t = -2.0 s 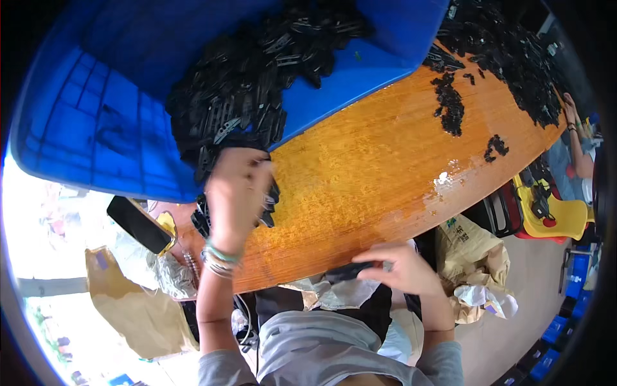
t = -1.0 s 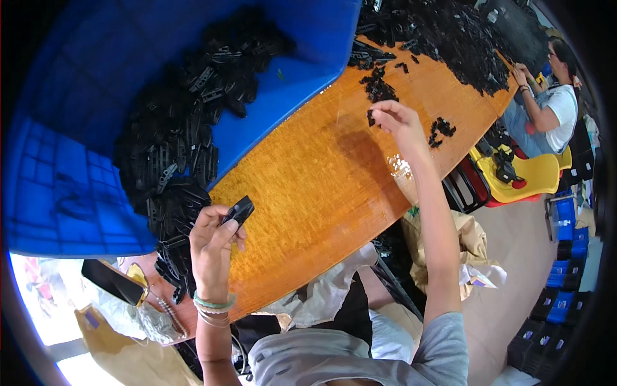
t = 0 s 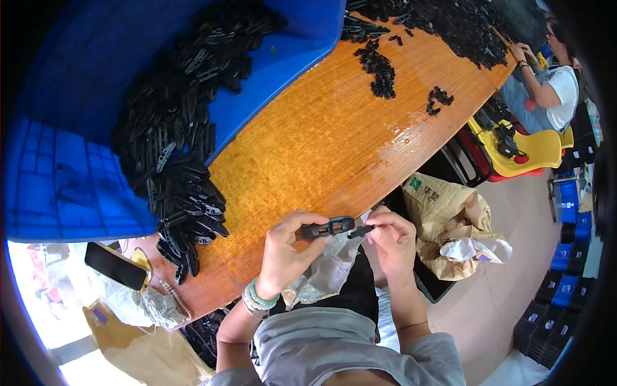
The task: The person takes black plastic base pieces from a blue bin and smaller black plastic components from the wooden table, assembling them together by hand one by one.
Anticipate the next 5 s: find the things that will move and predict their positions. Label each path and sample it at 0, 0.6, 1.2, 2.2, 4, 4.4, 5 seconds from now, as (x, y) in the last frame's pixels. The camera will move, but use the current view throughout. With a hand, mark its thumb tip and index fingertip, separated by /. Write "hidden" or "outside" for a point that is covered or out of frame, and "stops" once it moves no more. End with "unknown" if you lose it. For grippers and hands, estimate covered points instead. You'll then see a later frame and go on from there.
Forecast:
small black plastic component: (361, 232) (340, 236) (328, 230) hidden hidden hidden hidden
black plastic base piece: hidden hidden hidden (173, 221) (307, 236) (308, 228) (340, 245)
small black plastic component: hidden hidden hidden (435, 113) (318, 233) (320, 226) hidden
left hand: (327, 240)/(322, 222) (333, 248)/(327, 219) (321, 242)/(314, 227) (177, 220)/(173, 200) (312, 248)/(304, 226) (314, 239)/(307, 221) (254, 215)/(246, 210)
right hand: (369, 234)/(367, 222) (347, 235)/(346, 226) (335, 239)/(339, 223) (444, 116)/(443, 108) (328, 236)/(326, 225) (331, 231)/(330, 223) (345, 243)/(343, 235)

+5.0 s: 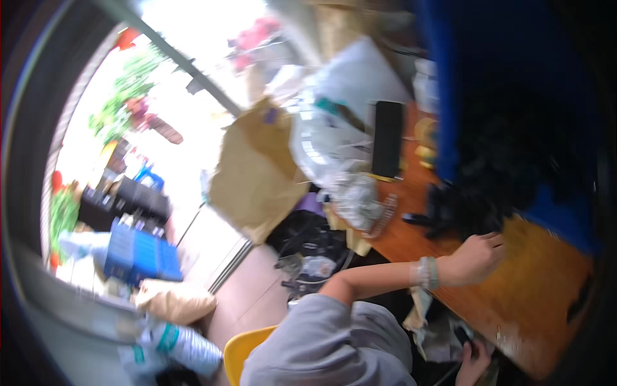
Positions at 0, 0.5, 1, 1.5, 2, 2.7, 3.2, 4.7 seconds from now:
black plastic base piece: hidden hidden (471, 181) (501, 237) (506, 304) (495, 314) (490, 318) hidden
small black plastic component: hidden hidden hidden hidden (524, 364) (505, 334) (493, 325) hidden
left hand: (495, 269)/(497, 260) (471, 206)/(477, 190) (476, 189)/(474, 174) (499, 240)/(504, 229) (500, 310)/(510, 297) (487, 324)/(495, 309) (484, 330)/(497, 314) (474, 226)/(485, 224)
right hand: (471, 343)/(475, 339) (483, 334)/(483, 333) (523, 349)/(526, 344) unknown

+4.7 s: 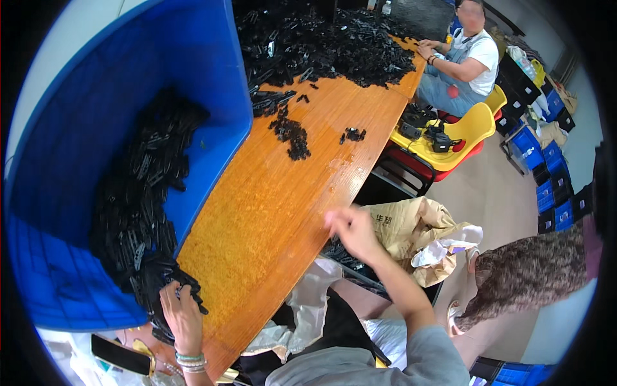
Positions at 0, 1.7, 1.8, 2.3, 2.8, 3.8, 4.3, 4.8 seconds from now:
black plastic base piece: hidden (262, 283) (273, 285) (268, 297) (294, 313) hidden hidden hidden
small black plastic component: hidden (271, 278) (271, 274) (274, 295) hidden hidden hidden hidden
black plastic base piece: hidden hidden hidden hidden hidden hidden (214, 285) (252, 285)
small black plastic component: hidden hidden hidden hidden hidden (360, 150) (286, 256) (272, 281)
left hand: (186, 300)/(184, 290) (268, 292)/(260, 276) (271, 294)/(256, 273) (281, 301)/(270, 288) (257, 309)/(252, 298) (162, 273)/(159, 263) (217, 290)/(207, 277) (260, 292)/(246, 279)
right hand: (333, 219)/(329, 218) (288, 277)/(279, 269) (284, 277)/(277, 271) (289, 293)/(280, 289) (301, 312)/(296, 302) (360, 154)/(359, 148) (294, 261)/(290, 250) (279, 281)/(274, 272)

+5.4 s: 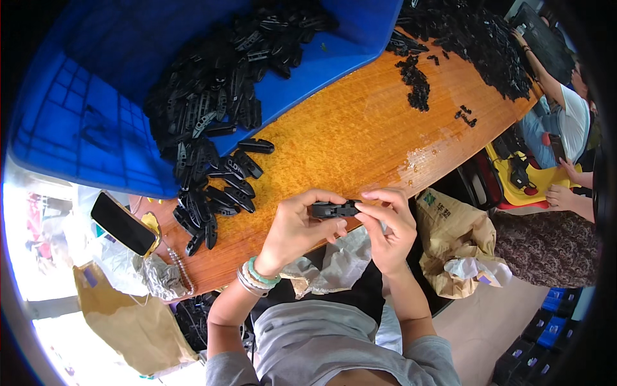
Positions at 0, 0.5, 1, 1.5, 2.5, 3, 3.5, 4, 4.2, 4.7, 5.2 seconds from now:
black plastic base piece: (335, 209) (337, 206) (333, 261) hidden hidden hidden hidden hidden hidden hidden hidden
black plastic base piece: hidden hidden hidden (246, 138) (324, 190) (348, 221) (363, 236) (353, 235) (351, 228) hidden hidden
small black plastic component: hidden hidden hidden (465, 120) (431, 174) (394, 221) (371, 220) (365, 236) (361, 228) hidden hidden
left hand: (340, 220)/(340, 200) (339, 217)/(339, 201) (259, 156)/(262, 138) (243, 144)/(239, 139) (323, 201)/(316, 180) (348, 232)/(342, 211) (352, 242)/(347, 222) (353, 248)/(348, 224) (348, 240)/(341, 218) (262, 183)/(267, 163) (246, 173)/(245, 160)
right hand: (356, 216)/(360, 206) (354, 215)/(357, 201) (341, 266)/(339, 251) (469, 125)/(471, 118) (446, 248)/(443, 249) (396, 230)/(402, 220) (377, 228)/(381, 218) (373, 241)/(377, 232) (363, 244)/(368, 232) (349, 264)/(347, 250) (463, 121)/(458, 111)

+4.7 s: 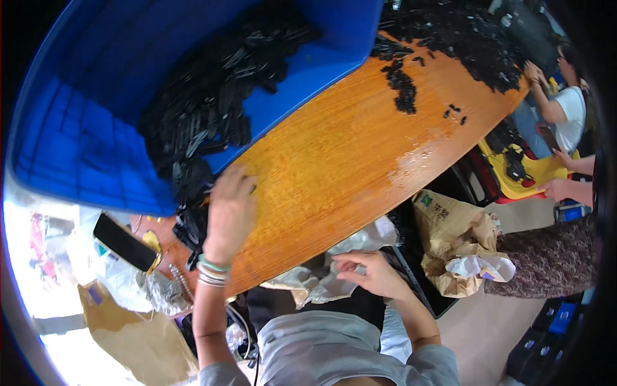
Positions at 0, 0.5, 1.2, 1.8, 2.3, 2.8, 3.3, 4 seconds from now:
black plastic base piece: (237, 183) (238, 183) (312, 211) (345, 221) (329, 240) (333, 239) (334, 238) hidden
small black plastic component: hidden hidden (385, 254) (348, 228) (338, 240) (343, 239) (343, 237) hidden
left hand: (251, 200)/(253, 181) (235, 192)/(233, 179) (316, 219)/(309, 200) (331, 237)/(329, 220) (334, 252)/(328, 230) (336, 248)/(333, 230) (331, 248)/(328, 231) (224, 185)/(214, 178)
right hand: (342, 272)/(340, 259) (448, 118)/(442, 109) (392, 249)/(388, 242) (355, 235)/(356, 224) (350, 238)/(351, 232) (353, 237)/(354, 231) (345, 249)/(347, 230) (464, 128)/(461, 118)

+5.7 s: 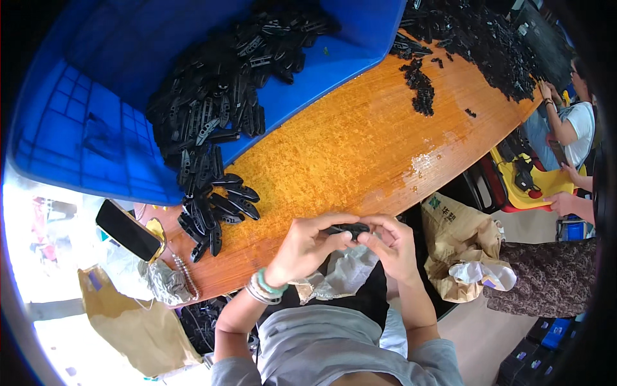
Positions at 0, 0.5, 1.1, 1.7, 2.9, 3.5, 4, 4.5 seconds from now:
black plastic base piece: hidden (225, 137) (266, 173) (354, 220) hidden hidden hidden hidden
small black plastic component: (470, 113) (470, 113) (450, 127) (370, 219) hidden hidden hidden hidden
black plastic base piece: hidden hidden hidden hidden (214, 160) (273, 182) (289, 195) (336, 217)
small black plastic component: hidden hidden hidden hidden hidden (410, 106) (424, 114) hidden
left hand: (342, 231)/(346, 216) (216, 140)/(219, 131) (267, 181)/(262, 165) (359, 232)/(355, 211) (216, 167)/(206, 161) (264, 182)/(263, 174) (287, 203)/(283, 188) (332, 224)/(330, 206)
right hand: (358, 237)/(359, 221) (417, 184)/(411, 182) (455, 121)/(452, 114) (379, 221)/(378, 207) (396, 182)/(393, 179) (416, 103)/(416, 101) (423, 119)/(424, 113) (409, 259)/(406, 258)

